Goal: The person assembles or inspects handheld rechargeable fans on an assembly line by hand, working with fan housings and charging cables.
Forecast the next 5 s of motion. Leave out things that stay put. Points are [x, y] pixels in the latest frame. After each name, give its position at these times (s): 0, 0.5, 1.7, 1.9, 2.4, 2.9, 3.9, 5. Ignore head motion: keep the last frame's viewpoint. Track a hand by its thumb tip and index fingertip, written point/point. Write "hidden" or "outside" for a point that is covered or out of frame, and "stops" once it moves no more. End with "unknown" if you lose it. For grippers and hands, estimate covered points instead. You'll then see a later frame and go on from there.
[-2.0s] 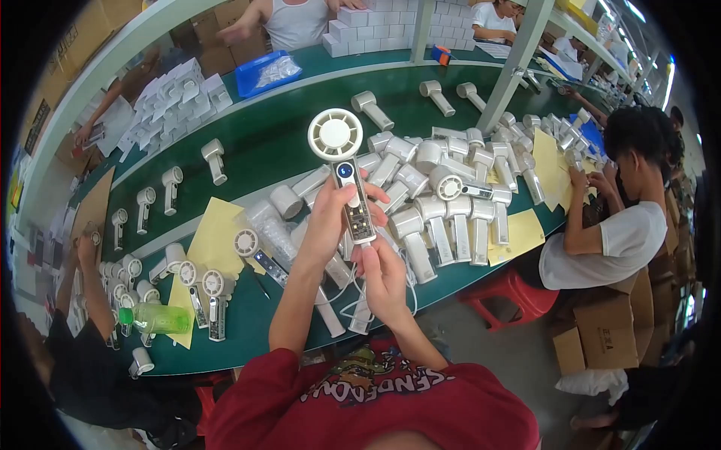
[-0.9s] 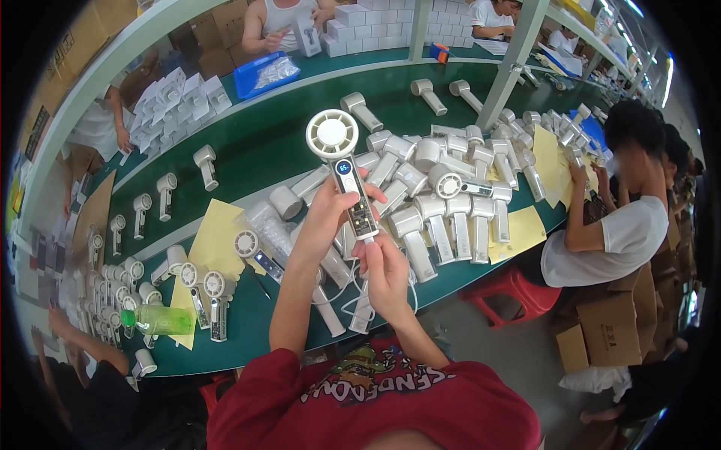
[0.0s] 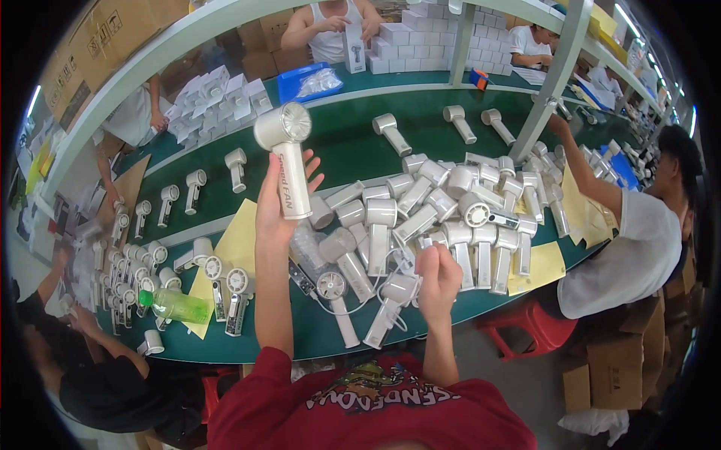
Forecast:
white handheld fan: [287, 157] [300, 153] [263, 165] stops
white handheld fan: [391, 133] [391, 133] [424, 131] [450, 164] [449, 198] [409, 184] [362, 191] [261, 163]
white charging cable: [426, 244] [445, 240] [424, 222] [404, 224] [412, 244] [410, 247] [389, 262] [394, 252]
left hand: [271, 153]/[296, 144] [295, 147]/[305, 150] [397, 138]/[371, 126] [402, 174]/[377, 149] [409, 204]/[365, 153] [403, 213]/[366, 159] [381, 213]/[385, 176] [260, 168]/[278, 158]
right hand: [427, 249]/[419, 264] [445, 244]/[436, 263] [429, 226]/[419, 241] [409, 228]/[399, 243] [413, 246]/[395, 260] [413, 250]/[396, 265] [381, 262]/[379, 269] [391, 259]/[397, 276]

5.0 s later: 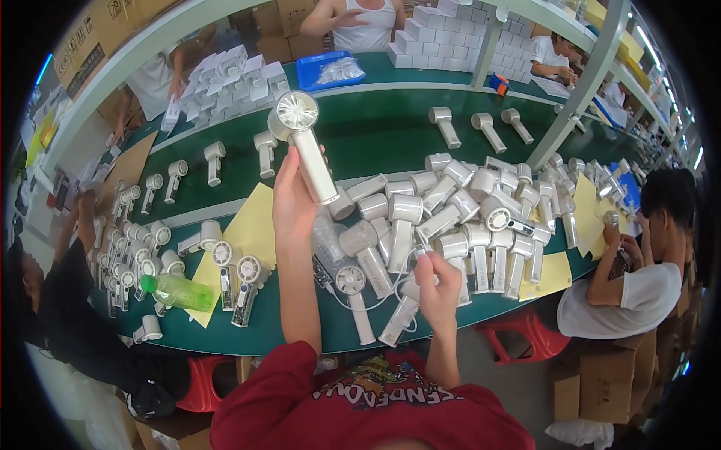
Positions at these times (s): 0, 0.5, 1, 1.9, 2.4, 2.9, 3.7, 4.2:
white handheld fan: [303, 144] [322, 148] [326, 169] [309, 145] [282, 152] stops
white handheld fan: [444, 126] [444, 126] [444, 126] [444, 126] [422, 127] [503, 138] [446, 211] [447, 203]
white charging cable: [422, 251] [429, 252] [450, 249] [481, 246] [497, 248] [470, 256] [449, 271] [456, 281]
left hand: [290, 150]/[308, 142] [325, 160]/[307, 151] [294, 157]/[348, 150] [313, 145]/[284, 135] [431, 141]/[423, 127] [459, 158]/[470, 146] [447, 219]/[456, 213] [462, 237]/[461, 212]

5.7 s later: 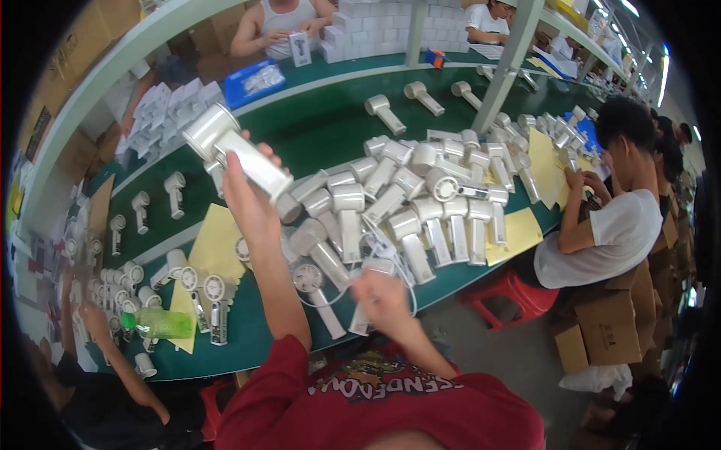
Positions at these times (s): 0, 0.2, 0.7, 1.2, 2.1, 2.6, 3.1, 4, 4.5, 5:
white handheld fan: [235, 152] [263, 147] [282, 139] [287, 151] [245, 158] stops
white handheld fan: [384, 114] [384, 114] [384, 114] [384, 114] [384, 114] [347, 121] [353, 99] [319, 171] [318, 173] [292, 177]
white charging cable: [367, 273] [410, 235] [398, 237] [406, 238] [430, 225] [447, 223] [432, 222] [361, 235] [362, 241] [337, 245]
left hand: [228, 156]/[249, 134] [242, 159]/[277, 134] [270, 163]/[280, 140] [270, 158]/[301, 142] [255, 155]/[252, 161] [365, 127]/[357, 116] [352, 108]/[333, 102] [342, 177]/[348, 171] [338, 188]/[345, 171] [313, 182]/[314, 162]
right hand: [354, 283]/[363, 290] [411, 241]/[404, 257] [398, 241]/[392, 257] [408, 244]/[402, 263] [434, 226]/[427, 245] [447, 223]/[441, 242] [433, 226]/[427, 243] [361, 237]/[355, 247] [363, 241]/[352, 251] [333, 248]/[342, 253]

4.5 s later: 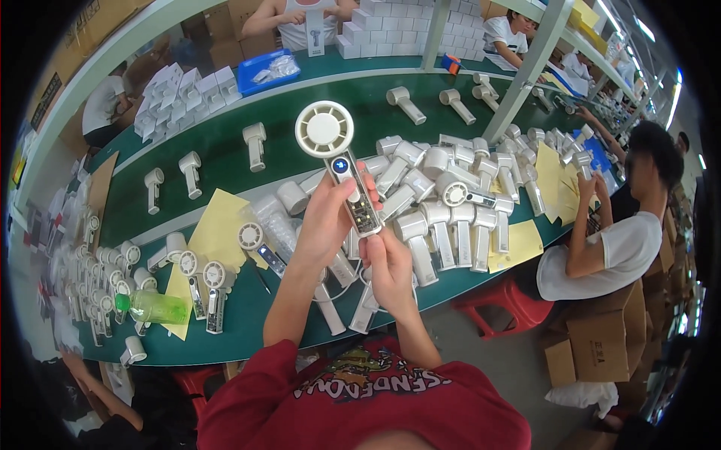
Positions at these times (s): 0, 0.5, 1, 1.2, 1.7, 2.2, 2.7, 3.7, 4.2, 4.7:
white handheld fan: [339, 164] [326, 157] [221, 132] [243, 127] [275, 132] [310, 111] [283, 136] [254, 148] stops
white handheld fan: [406, 105] [406, 105] [406, 105] [406, 105] [406, 105] [406, 105] [406, 105] [382, 98] [347, 173] [325, 176]
white charging cable: [373, 237] [346, 240] [409, 237] [413, 232] [415, 232] [439, 227] [442, 224] [413, 241] [351, 232] [354, 239]
left hand: [354, 182]/[362, 165] [330, 173]/[331, 154] [256, 155]/[276, 137] [270, 149]/[285, 134] [260, 150]/[282, 146] [288, 127]/[291, 126] [273, 141]/[266, 133] [360, 111]/[355, 83] [325, 162]/[357, 162] [331, 169]/[351, 175]
right hand: [374, 238]/[361, 247] [343, 242]/[351, 248] [412, 244]/[401, 249] [416, 237]/[404, 247] [418, 238]/[407, 250] [440, 228]/[431, 248] [450, 223]/[437, 236] [427, 241]/[419, 259] [356, 239]/[363, 246] [353, 246]/[354, 250]

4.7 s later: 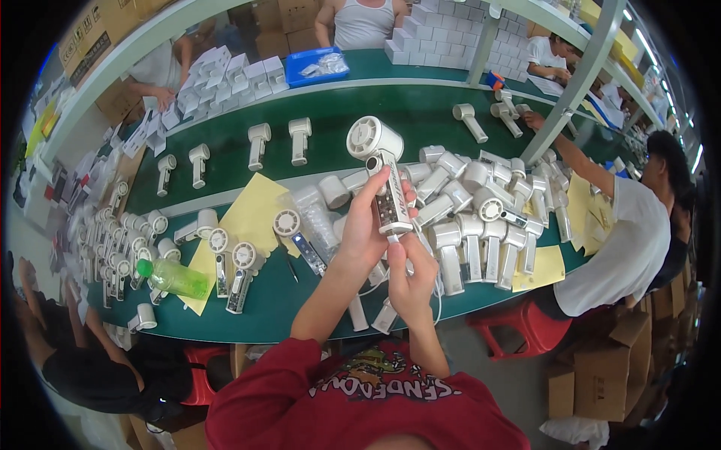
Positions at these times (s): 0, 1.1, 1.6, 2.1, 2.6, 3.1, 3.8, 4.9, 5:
white handheld fan: [382, 172] [408, 176] [409, 170] [416, 183] [443, 197] [452, 196] [446, 180] [423, 172] [419, 171]
white charging cable: [393, 240] [416, 252] [414, 245] [460, 244] [440, 285] [440, 285] hidden [402, 256] [401, 253]
left hand: [383, 168]/[401, 177] [429, 193]/[420, 187] [403, 178]/[409, 171] [410, 198]/[418, 178] [437, 217]/[425, 191] [440, 226]/[424, 194] [436, 205]/[412, 168] [409, 195]/[415, 179] [407, 196]/[414, 178]
right hand: [393, 245]/[393, 249] [416, 250]/[402, 262] [419, 244]/[408, 260] [447, 221]/[446, 221] [451, 183]/[452, 164] [452, 192]/[460, 170] [439, 166]/[453, 156] [431, 250]/[425, 244] [432, 250]/[426, 244]

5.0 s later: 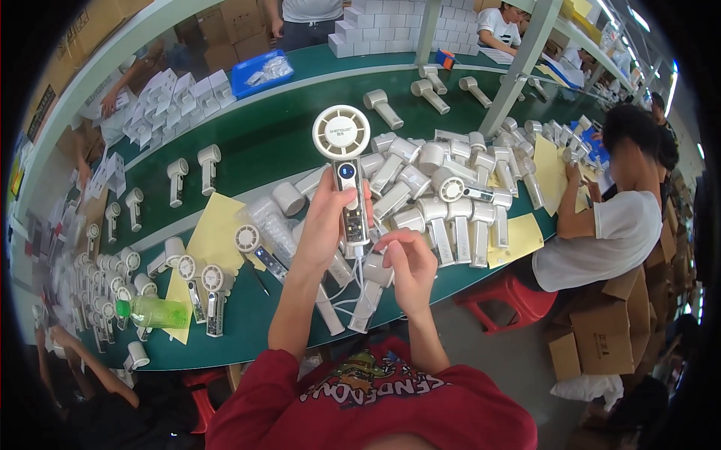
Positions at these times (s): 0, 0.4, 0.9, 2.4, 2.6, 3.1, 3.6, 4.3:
white handheld fan: [346, 171] [355, 169] [363, 170] [197, 216] [186, 215] [201, 232] stops
white handheld fan: [382, 108] [382, 108] [382, 108] [382, 108] [382, 108] [382, 108] [382, 108] [366, 149]
white charging cable: [358, 253] [357, 254] [362, 244] [402, 220] [400, 221] [409, 217] [441, 223] [385, 218]
left hand: [354, 194]/[359, 173] [348, 188]/[367, 155] [327, 164]/[360, 156] [190, 206]/[199, 208] [195, 204]/[193, 211] [202, 225]/[187, 219] [354, 121]/[335, 133] [373, 139]/[388, 152]
right hand: [392, 244]/[384, 239] [373, 252]/[360, 258] [353, 241]/[356, 241] [413, 222]/[400, 244] [411, 222]/[399, 244] [418, 222]/[403, 241] [446, 221]/[428, 217] [391, 223]/[384, 231]

